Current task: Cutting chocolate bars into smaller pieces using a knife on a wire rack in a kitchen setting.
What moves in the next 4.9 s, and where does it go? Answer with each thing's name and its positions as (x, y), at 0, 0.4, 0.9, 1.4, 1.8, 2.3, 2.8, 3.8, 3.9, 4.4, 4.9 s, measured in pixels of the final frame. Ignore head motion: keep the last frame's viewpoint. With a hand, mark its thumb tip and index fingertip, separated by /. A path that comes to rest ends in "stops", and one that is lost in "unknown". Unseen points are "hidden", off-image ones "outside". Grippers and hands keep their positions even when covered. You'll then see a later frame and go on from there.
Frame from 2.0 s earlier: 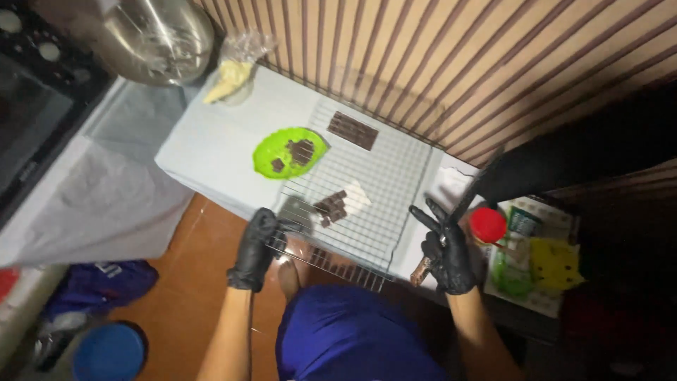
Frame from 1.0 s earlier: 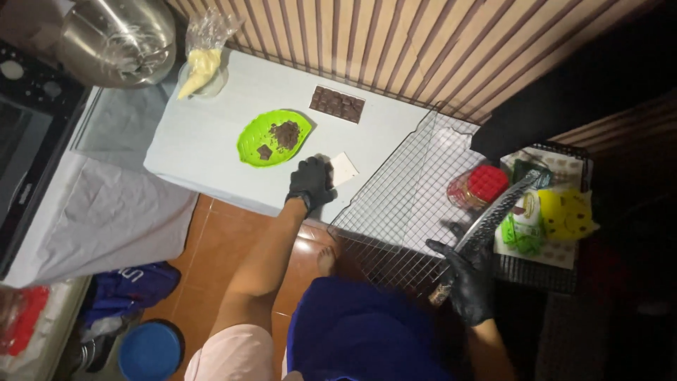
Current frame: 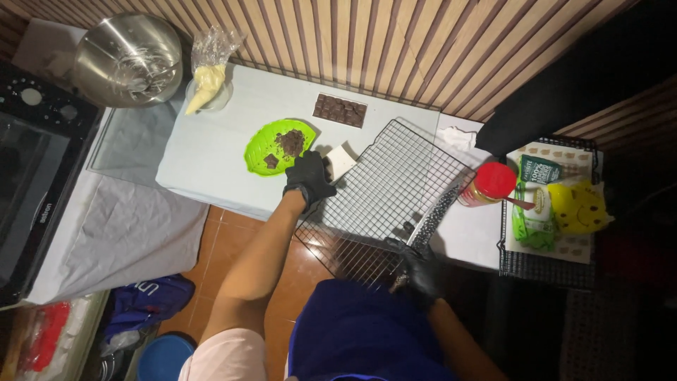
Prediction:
black wire cooling rack: (383, 207) (369, 194) (366, 181) (360, 183) stops
large kitchen knife: (429, 225) (403, 220) (403, 211) (399, 186) (397, 191) (397, 193) (398, 192) (393, 193) stops
white card with broken chocolate bar: (333, 165) (368, 185) (372, 181) (365, 186) (366, 185) (367, 187) (367, 184) stops
left hand: (338, 192)/(318, 162) (371, 206)/(358, 177) (376, 195)/(363, 172) (365, 199)/(344, 172) (373, 185)/(366, 171) (369, 185)/(364, 172) (379, 187)/(372, 175) (376, 188)/(374, 176) stops
right hand: (401, 230)/(403, 223) (373, 214)/(386, 213) (388, 226)/(387, 225) (408, 204)/(398, 187) (404, 212)/(396, 191) (405, 217)/(397, 195) (406, 213)/(398, 192) (402, 218)/(392, 197) (401, 220)/(393, 201) (401, 221)/(391, 201) (402, 223)/(388, 194)

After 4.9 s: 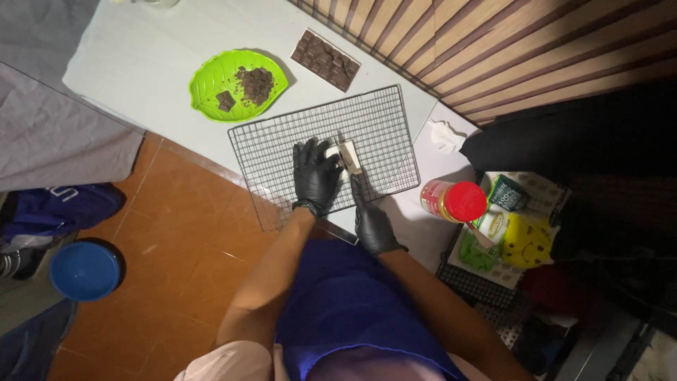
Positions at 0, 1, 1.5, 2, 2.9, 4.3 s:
large kitchen knife: (354, 180) (353, 180) (353, 178) (368, 179) (379, 185) (407, 159)
left hand: (342, 168)/(338, 157) (341, 168)/(337, 156) (342, 168)/(339, 156) (346, 168)/(342, 155) (339, 159)/(338, 150) (253, 187)/(242, 174)
right hand: (358, 213)/(352, 180) (353, 213)/(348, 184) (358, 211)/(353, 177) (371, 207)/(368, 177) (381, 214)/(381, 186) (397, 178)/(408, 159)

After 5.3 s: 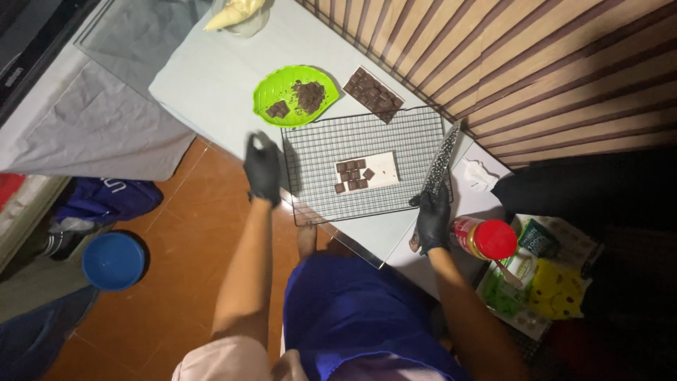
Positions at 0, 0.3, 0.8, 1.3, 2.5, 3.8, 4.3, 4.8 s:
black wire cooling rack: (366, 166) (362, 165) (360, 168) (358, 160) (362, 156) stops
large kitchen knife: (439, 175) (438, 173) (437, 183) (439, 174) (426, 173) (402, 174) (395, 176) (394, 181)
whole dark chocolate bar: (373, 94) (373, 94) (380, 93) (376, 96) (349, 64) stops
small chocolate square: (368, 174) (368, 174) (368, 174) (368, 174) (368, 174) (379, 160) stops
left hand: (273, 139)/(271, 136) (263, 105)/(258, 102) (359, 94)/(364, 91) (369, 101)/(392, 67) (296, 204)/(285, 189) (379, 165)/(376, 153) stops
right hand: (427, 193)/(441, 174) (425, 189)/(439, 170) (423, 200)/(438, 184) (421, 192)/(435, 179) (421, 198)/(427, 174) (403, 198)/(399, 175) (399, 205)/(395, 186) (395, 213)/(395, 201)

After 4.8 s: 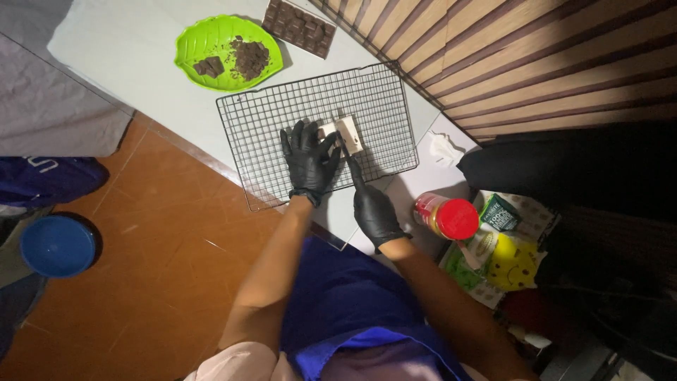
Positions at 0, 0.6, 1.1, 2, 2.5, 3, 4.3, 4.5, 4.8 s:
large kitchen knife: (352, 164) (348, 162) (347, 161) (360, 158) (363, 157) (370, 158) (362, 160) (359, 157) (358, 155)
small chocolate square: (338, 142) (336, 142) (336, 143) (343, 140) (339, 136) (204, 64) hidden hidden hidden
left hand: (337, 149)/(335, 136) (337, 149)/(335, 135) (337, 150)/(335, 136) (340, 146)/(337, 131) (342, 140)/(340, 129) (214, 61)/(190, 60) (343, 142)/(335, 125) (342, 145)/(337, 128) (342, 143)/(341, 129)
right hand: (354, 199)/(354, 186) (353, 197)/(348, 160) (353, 198)/(347, 160) (363, 196)/(360, 153) (367, 188)/(364, 155) (369, 188)/(370, 162) (363, 190)/(360, 158) (363, 190)/(361, 163) (365, 190)/(359, 151)

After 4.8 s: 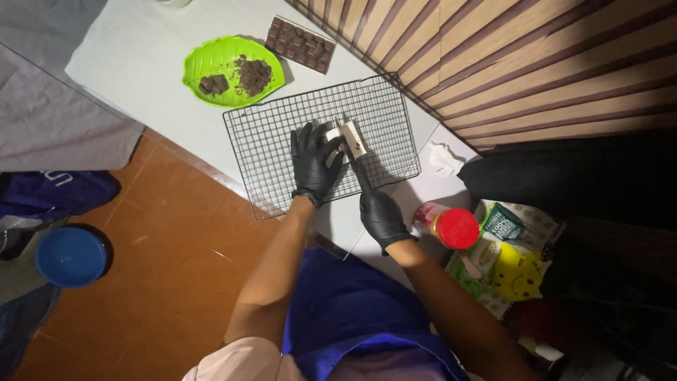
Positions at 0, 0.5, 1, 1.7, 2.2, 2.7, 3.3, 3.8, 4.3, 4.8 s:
large kitchen knife: (358, 166) (356, 169) (354, 166) (353, 164) (352, 163) (376, 157) (404, 170) (403, 177) (375, 171) (370, 173)
left hand: (342, 154)/(341, 141) (342, 153)/(339, 142) (343, 153)/(339, 141) (342, 151)/(339, 141) (342, 151)/(339, 141) (342, 152)/(339, 142) (386, 139)/(386, 129) (203, 79)/(190, 74) (301, 142)/(297, 134) (331, 151)/(329, 146)
right hand: (365, 200)/(359, 163) (363, 204)/(356, 169) (357, 201)/(353, 182) (355, 201)/(354, 183) (357, 199)/(352, 163) (373, 184)/(373, 179) (397, 193)/(398, 190) (391, 199)/(399, 184) (375, 195)/(374, 183) (373, 204)/(372, 174)

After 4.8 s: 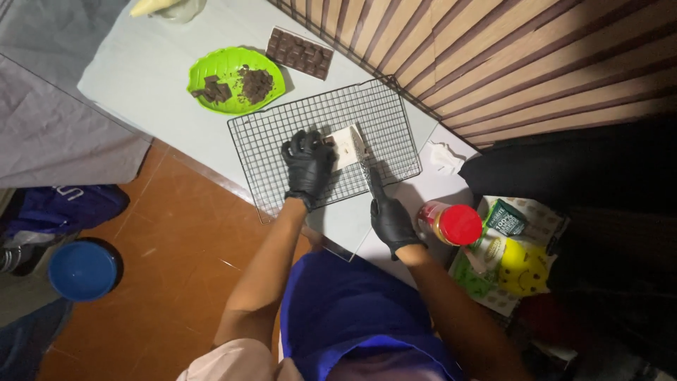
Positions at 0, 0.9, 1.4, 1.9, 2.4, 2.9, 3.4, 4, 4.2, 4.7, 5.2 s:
large kitchen knife: (370, 174) (361, 172) (359, 170) (358, 168) (388, 172) (404, 165) (387, 154) (366, 164) (367, 164) (377, 160) (380, 156)
small chocolate square: hidden hidden hidden hidden hidden (332, 147) (332, 147) (332, 147) (332, 147) (360, 151) (356, 149)
left hand: (332, 154)/(330, 149) (346, 158)/(345, 145) (346, 157)/(343, 146) (346, 158)/(344, 146) (359, 154)/(358, 146) (386, 147)/(384, 141) (228, 95)/(222, 91) (333, 174)/(333, 158) (332, 174)/(330, 161) (365, 163)/(364, 157) (392, 198)/(393, 190)
right hand: (374, 203)/(372, 174) (364, 209)/(363, 182) (364, 206)/(360, 172) (364, 200)/(360, 171) (385, 195)/(387, 179) (401, 198)/(403, 197) (380, 188)/(384, 189) (368, 196)/(364, 157) (369, 194)/(365, 161) (376, 190)/(379, 182) (370, 188)/(376, 186)

